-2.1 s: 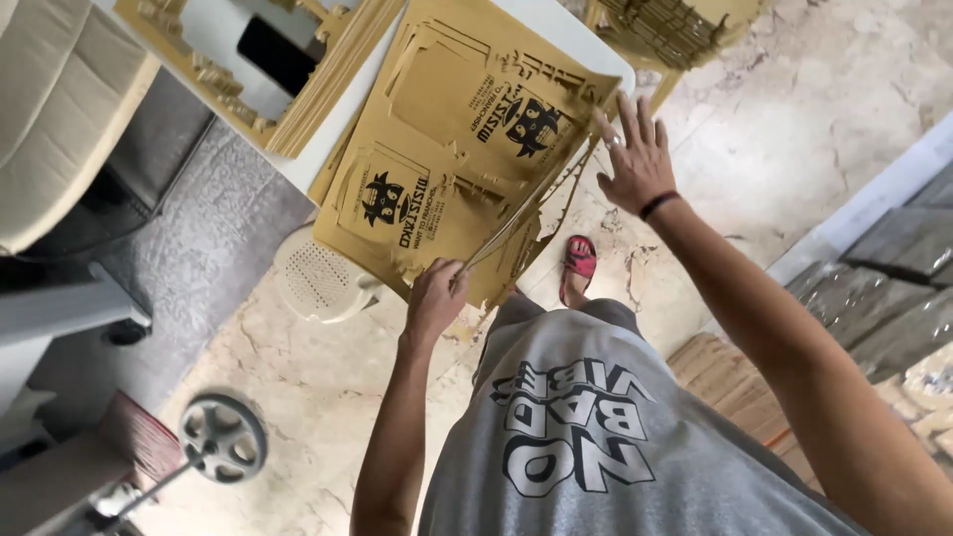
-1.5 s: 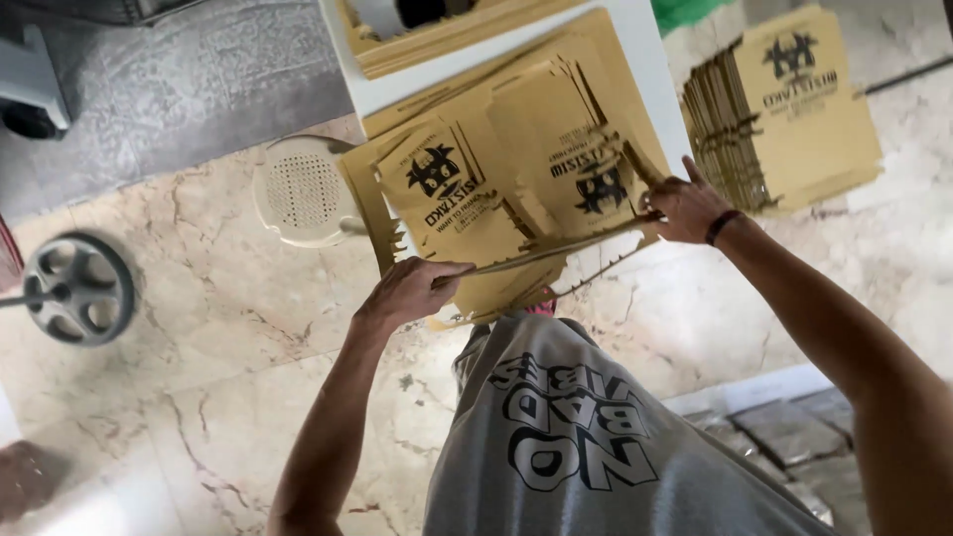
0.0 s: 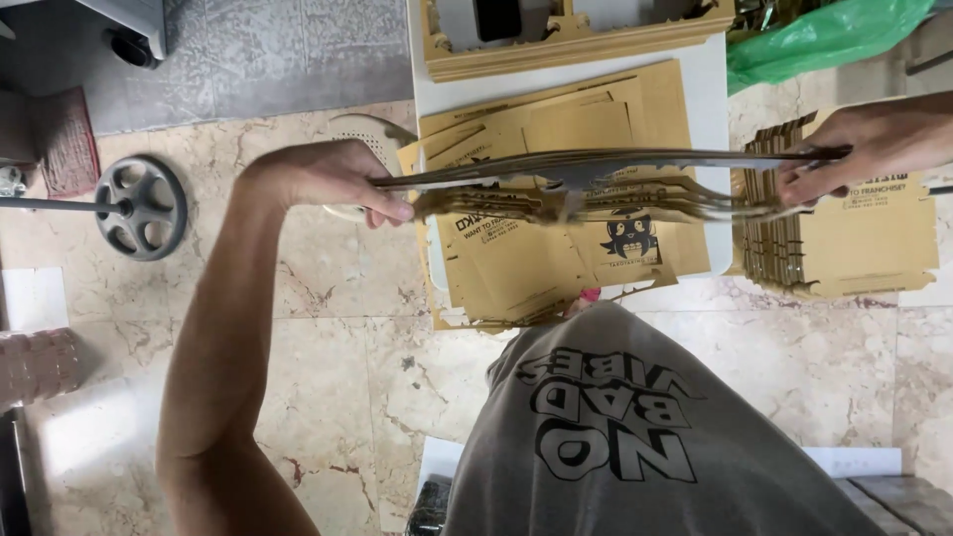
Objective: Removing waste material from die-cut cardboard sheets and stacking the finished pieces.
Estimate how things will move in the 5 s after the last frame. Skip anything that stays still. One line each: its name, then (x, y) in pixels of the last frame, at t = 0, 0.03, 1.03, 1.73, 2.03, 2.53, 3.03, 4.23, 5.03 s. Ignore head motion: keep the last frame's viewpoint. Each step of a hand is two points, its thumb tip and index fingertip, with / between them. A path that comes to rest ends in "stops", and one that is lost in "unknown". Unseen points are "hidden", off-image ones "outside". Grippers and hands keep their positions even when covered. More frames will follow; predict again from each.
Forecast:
bunch of cut-out cardboard waste frames: (573, 186) (572, 182) (569, 145) (608, 53) (538, 23) (455, 60) (410, 53) (395, 44) (430, 130)
left hand: (405, 218)/(383, 224) (398, 217)/(382, 221) (409, 156)/(375, 185) outside outside outside/(144, 43) outside/(51, 39) outside/(81, 34) (58, 76)/(87, 107)
right hand: (788, 199)/(789, 203) (788, 197)/(790, 203) (788, 175)/(785, 176) (836, 58)/(882, 4) (711, 34)/(707, 43) (596, 12)/(606, 36) (579, 29)/(597, 30) (573, 7)/outside (584, 121)/(561, 25)

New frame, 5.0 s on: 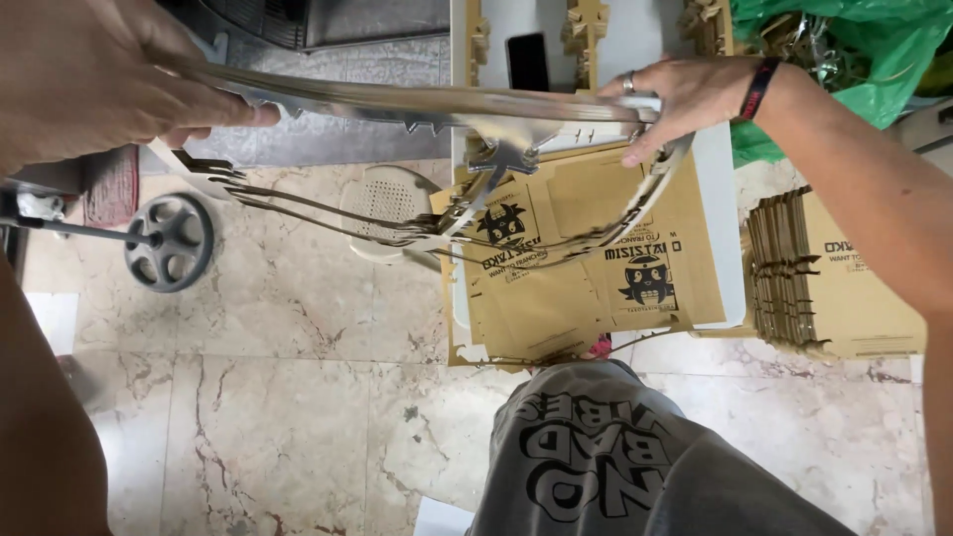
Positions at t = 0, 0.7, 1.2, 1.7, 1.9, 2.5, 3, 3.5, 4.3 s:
bunch of cut-out cardboard waste frames: (488, 171) (550, 226) (591, 243) (580, 207) (582, 255) (577, 250) (578, 260) (583, 259) (579, 249)
left hand: (186, 106)/(199, 133) (364, 237)/(345, 243) (428, 218)/(420, 231) (456, 314)/(457, 305) (471, 361)/(481, 351) (478, 310)/(486, 293) (461, 281)/(472, 236) (462, 282)/(474, 251) (466, 272)/(478, 252)
right hand: (626, 169)/(605, 94) (803, 226)/(795, 251) (816, 218)/(843, 239) (766, 332)/(763, 305) (709, 365)/(707, 355) (698, 368)/(693, 354) (701, 294)/(716, 276) (708, 318)/(744, 328) (696, 260)/(701, 221)

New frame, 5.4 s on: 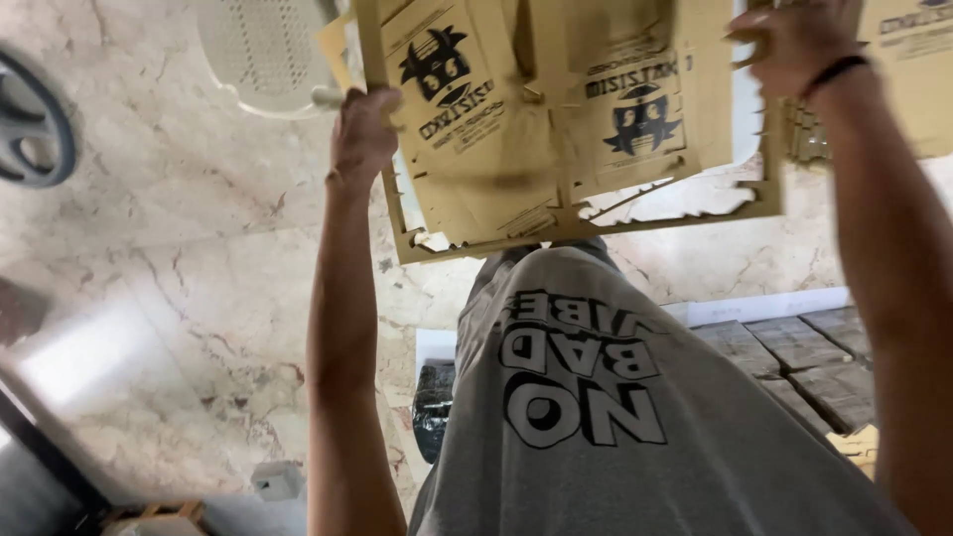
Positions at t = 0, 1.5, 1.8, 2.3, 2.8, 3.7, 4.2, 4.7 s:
left hand: (388, 126)/(408, 102) (405, 130)/(419, 94) (401, 128)/(417, 100) (401, 137)/(418, 99) (403, 138)/(418, 96) stops
right hand: (764, 68)/(738, 32) (724, 87)/(713, 34) (720, 91)/(730, 7) (565, 176)/(583, 178) (569, 173)/(580, 173) (566, 174)/(570, 186) (559, 172)/(569, 163) (555, 169)/(554, 178)

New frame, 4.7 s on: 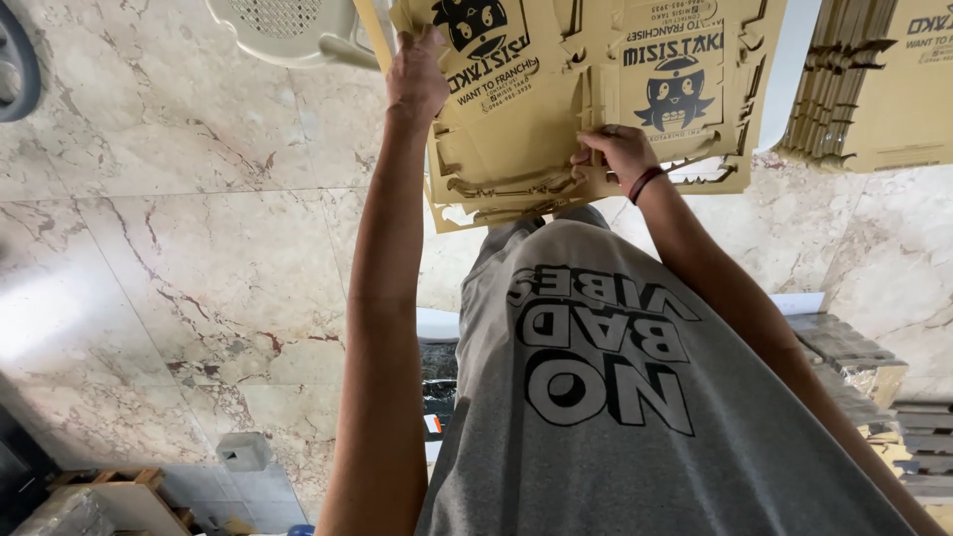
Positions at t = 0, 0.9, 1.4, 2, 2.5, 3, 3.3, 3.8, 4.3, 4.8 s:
right hand: (584, 136)/(580, 145) (581, 122)/(587, 145) (579, 124)/(576, 134) (577, 115)/(581, 139) (585, 143)/(597, 137) (738, 109)/(787, 55) (762, 96)/(760, 15) (770, 86)/(765, 28) (787, 71)/(775, 23) (804, 70)/(786, 22)

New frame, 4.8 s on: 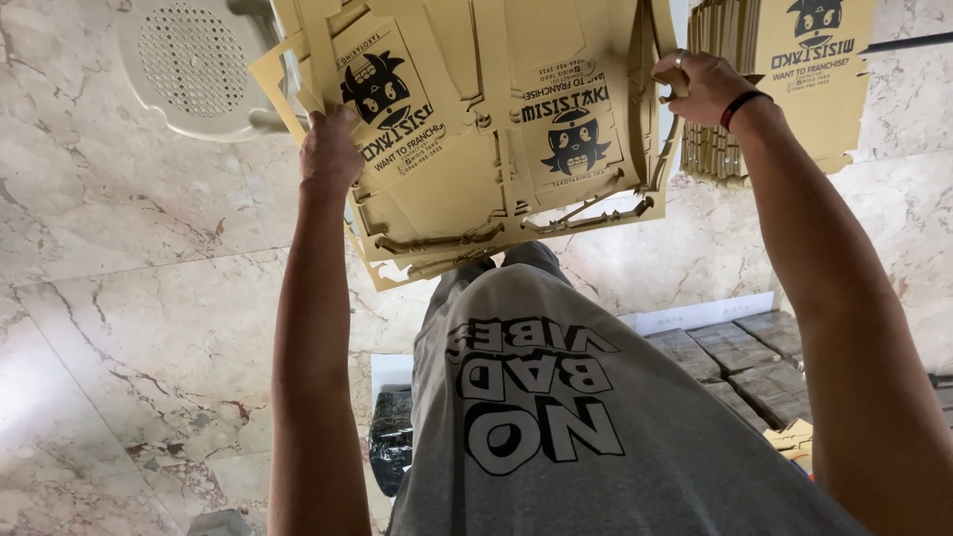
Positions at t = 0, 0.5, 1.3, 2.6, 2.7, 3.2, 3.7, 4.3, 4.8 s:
left hand: (347, 151)/(353, 118) (347, 147)/(358, 117) (347, 152)/(356, 118) (572, 256)/(584, 220) (577, 246)/(580, 228) (569, 242)/(571, 235) (561, 243)/(572, 239) (577, 249)/(593, 226) (348, 178)/(348, 108)
right hand: (676, 112)/(654, 73) (687, 124)/(673, 79) (654, 115)/(650, 72) (670, 213)/(684, 216) (670, 214)/(687, 210) (663, 214)/(681, 195) (651, 168)/(682, 132) (658, 119)/(633, 68) (646, 109)/(636, 69)

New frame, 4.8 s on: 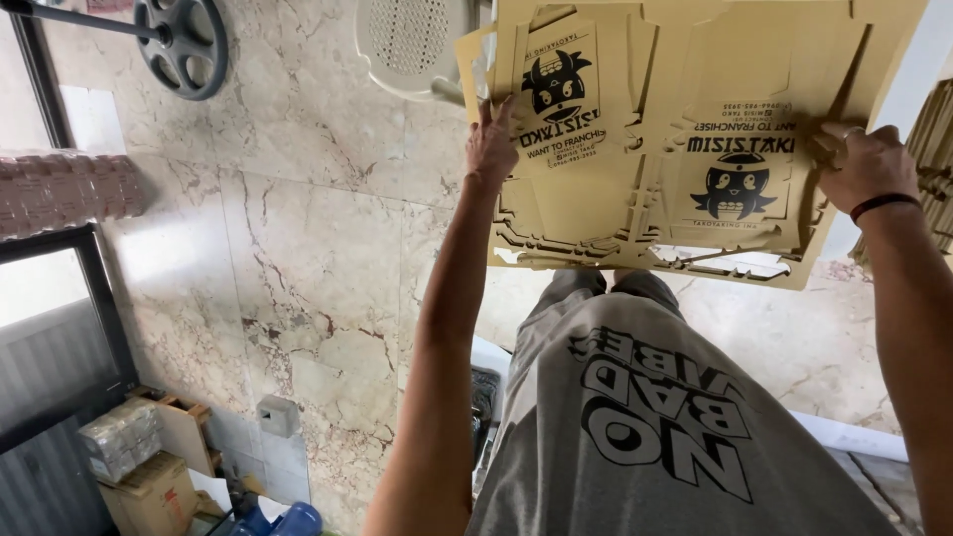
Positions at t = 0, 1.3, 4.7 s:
bunch of cut-out cardboard waste frames: (655, 131) (657, 132) outside
left hand: (493, 153)/(517, 92) (497, 146)/(519, 114) outside

